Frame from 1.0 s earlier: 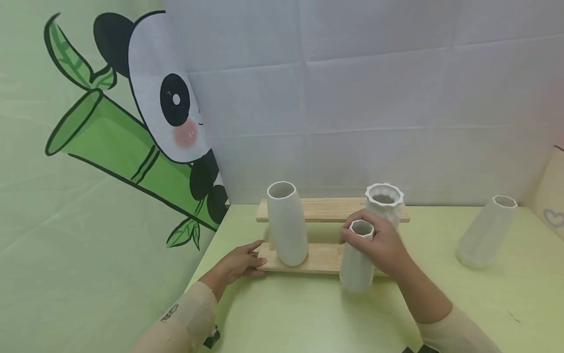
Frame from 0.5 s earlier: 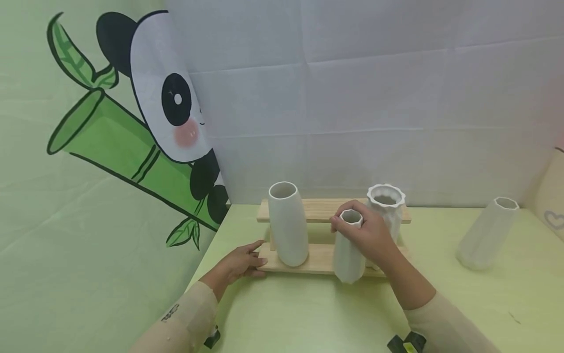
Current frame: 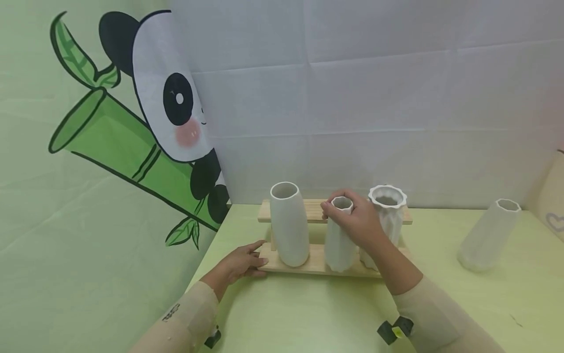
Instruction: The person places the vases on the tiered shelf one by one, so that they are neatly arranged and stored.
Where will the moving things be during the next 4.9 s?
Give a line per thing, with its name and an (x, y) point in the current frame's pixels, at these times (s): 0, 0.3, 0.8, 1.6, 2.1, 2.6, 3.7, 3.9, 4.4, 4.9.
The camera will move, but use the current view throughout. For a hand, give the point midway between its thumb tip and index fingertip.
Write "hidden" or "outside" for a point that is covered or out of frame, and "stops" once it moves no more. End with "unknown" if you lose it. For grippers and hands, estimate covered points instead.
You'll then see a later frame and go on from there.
slender white ribbed vase: (340, 235) (340, 229) (332, 221) (324, 194) (323, 189) (320, 184) (300, 181) (296, 180) (291, 178) (291, 176)
right hand: (317, 205) (316, 198) (309, 189) (300, 161) (301, 153) (302, 151) (284, 150) (281, 150) (275, 148) (277, 146)

